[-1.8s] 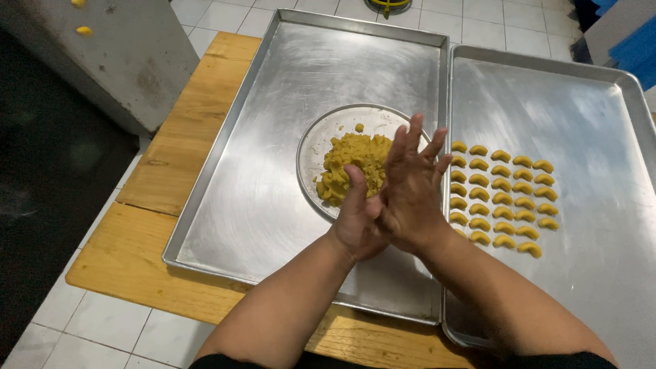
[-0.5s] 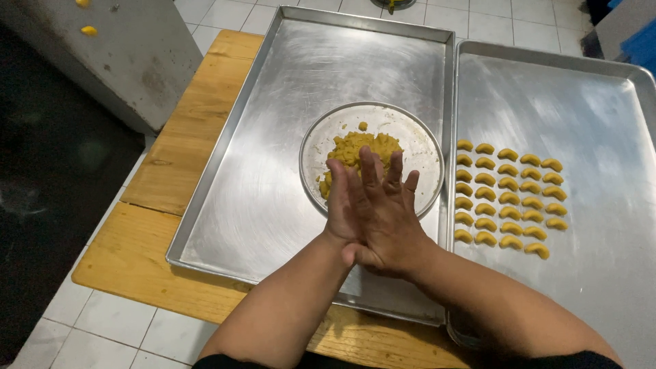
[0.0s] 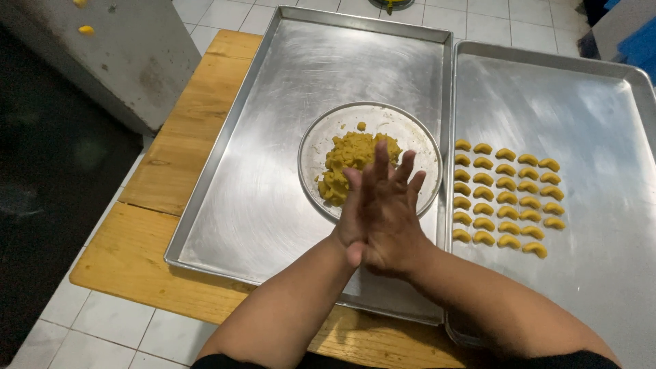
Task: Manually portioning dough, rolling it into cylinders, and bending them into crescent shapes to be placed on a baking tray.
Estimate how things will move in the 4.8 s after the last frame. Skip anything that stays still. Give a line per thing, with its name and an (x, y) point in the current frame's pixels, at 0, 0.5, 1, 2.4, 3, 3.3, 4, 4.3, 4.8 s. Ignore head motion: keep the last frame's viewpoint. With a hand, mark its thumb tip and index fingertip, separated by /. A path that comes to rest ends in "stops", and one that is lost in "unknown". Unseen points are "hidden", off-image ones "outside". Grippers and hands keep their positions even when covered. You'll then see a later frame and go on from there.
small yellow dough piece: hidden hidden hidden hidden hidden hidden (377, 203) (380, 206) (393, 202)
left hand: (344, 276)/(367, 161) (347, 197)/(426, 151) (336, 161)/(409, 145) (335, 173)/(390, 149) (337, 168)/(395, 145) (341, 162)/(411, 139) (317, 160)/(375, 151) (321, 164)/(375, 152) (381, 171)/(397, 147)
right hand: (354, 246)/(377, 152) (371, 220)/(402, 128) (377, 203)/(402, 126) (387, 193)/(417, 121) (388, 192)/(416, 121) (359, 256)/(375, 161) (388, 192)/(391, 158) (380, 225)/(383, 193) (393, 205)/(393, 195)

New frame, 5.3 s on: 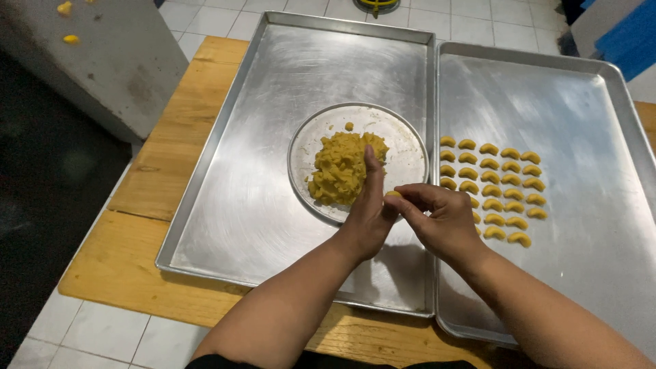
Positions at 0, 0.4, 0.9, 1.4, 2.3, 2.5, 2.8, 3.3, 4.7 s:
small yellow dough piece: (393, 195) (519, 205) (552, 221) (544, 223) (541, 225) (540, 226) (539, 226) (538, 227) (543, 225)
left hand: (395, 196)/(367, 143) (436, 239)/(420, 181) (428, 223)/(425, 187) (523, 256)/(524, 221) (518, 255)/(524, 228) (520, 255)/(524, 229) (518, 254)/(523, 229) (518, 253)/(524, 228) (517, 255)/(516, 250)
right hand: (393, 196)/(394, 186) (518, 209)/(522, 198) (550, 224)/(553, 218) (540, 226)/(545, 221) (539, 232)/(544, 224) (542, 233)/(545, 226) (543, 234)/(544, 226) (536, 234)/(532, 222) (542, 230)/(552, 222)

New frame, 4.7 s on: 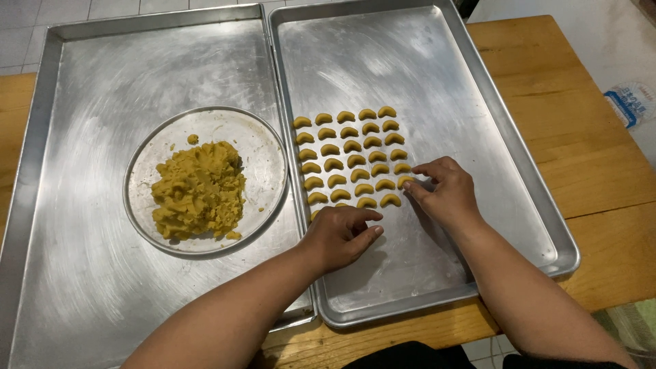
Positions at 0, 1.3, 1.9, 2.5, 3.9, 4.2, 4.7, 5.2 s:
left hand: (378, 225)/(379, 218) (334, 206)/(332, 190) (191, 178)/(186, 167) (204, 182)/(198, 171) (152, 179)/(241, 166) (177, 173)/(250, 161) (138, 192)/(225, 171) (112, 197)/(203, 160)
right hand: (408, 185)/(415, 173) (416, 177)/(424, 161) (258, 225)/(248, 200) (226, 218)/(244, 213) (220, 204)/(207, 198) (212, 226)/(198, 220) (197, 226)/(188, 154) (176, 244)/(176, 139)

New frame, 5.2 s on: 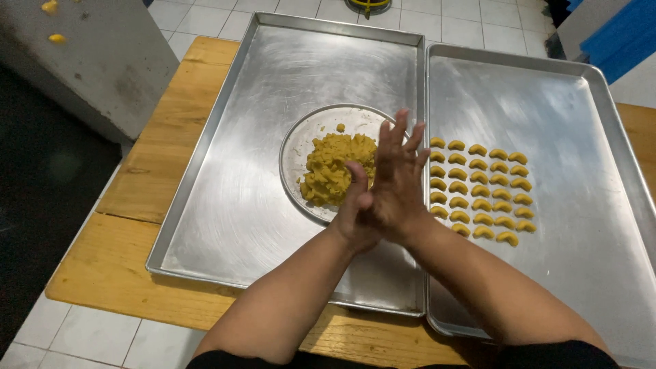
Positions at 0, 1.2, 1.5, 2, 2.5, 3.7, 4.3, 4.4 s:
left hand: (341, 150)/(414, 145) (328, 149)/(376, 151) (353, 175)/(417, 160) (347, 145)/(436, 165) (349, 154)/(435, 167) (356, 148)/(414, 151) (339, 152)/(393, 150) (329, 150)/(403, 140)
right hand: (361, 204)/(385, 122) (349, 248)/(350, 162) (386, 189)/(411, 120) (368, 204)/(394, 130) (369, 218)/(406, 132) (345, 245)/(369, 155) (345, 257)/(361, 169) (356, 224)/(383, 149)

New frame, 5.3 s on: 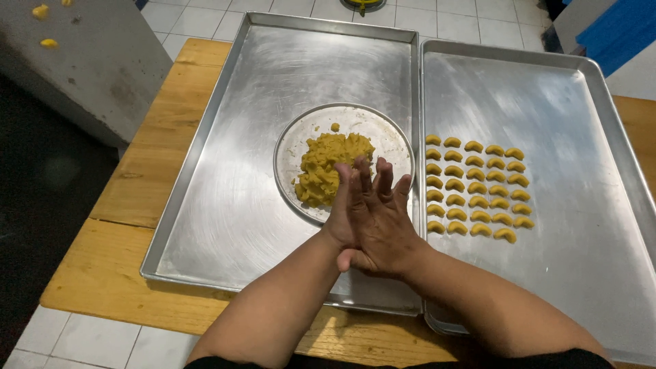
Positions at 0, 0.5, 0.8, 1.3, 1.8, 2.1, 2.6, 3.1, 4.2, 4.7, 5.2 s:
small yellow dough piece: hidden hidden hidden hidden hidden hidden hidden hidden (370, 202) (362, 192) (373, 189)
left hand: (337, 166)/(389, 163) (337, 153)/(406, 150) (327, 165)/(395, 147) (330, 163)/(401, 147) (328, 176)/(397, 137) (331, 168)/(397, 145) (334, 167)/(384, 146) (333, 176)/(386, 152) (314, 164)/(369, 157) (322, 154)/(343, 144) (351, 166)/(352, 143)
right hand: (334, 274)/(351, 174) (335, 270)/(355, 170) (368, 201)/(402, 128) (370, 203)/(397, 132) (372, 215)/(399, 135) (348, 258)/(369, 162) (367, 221)/(396, 139) (384, 196)/(413, 126) (371, 185)/(377, 156) (366, 200)/(363, 187) (375, 190)/(372, 180)

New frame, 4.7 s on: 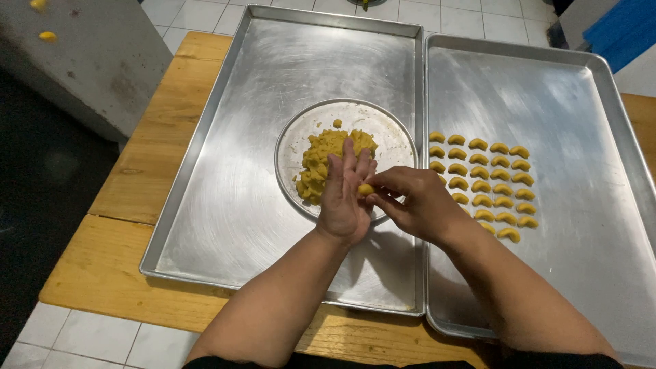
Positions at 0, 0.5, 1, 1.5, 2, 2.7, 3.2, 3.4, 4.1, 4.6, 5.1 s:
small yellow dough piece: (365, 190) (376, 186) (387, 187) (524, 230) (531, 228) (526, 235) (525, 235) (527, 237) (531, 235) (529, 236) (525, 237)
left hand: (324, 151)/(345, 140) (354, 162)/(355, 139) (353, 170)/(354, 139) (454, 222)/(450, 188) (539, 225)/(529, 198) (521, 230)/(517, 208) (514, 225)/(511, 207) (509, 222)/(505, 205) (508, 220)/(505, 205) (505, 218)/(503, 203) (479, 190)/(480, 176)
right hand: (368, 197)/(365, 184) (378, 187)/(375, 178) (392, 189)/(388, 175) (529, 235)/(532, 221) (537, 232)/(540, 222) (532, 238)/(532, 227) (530, 245)/(532, 229) (554, 234)/(550, 229) (529, 236)/(536, 231) (546, 225)/(541, 219) (539, 237)/(528, 230)

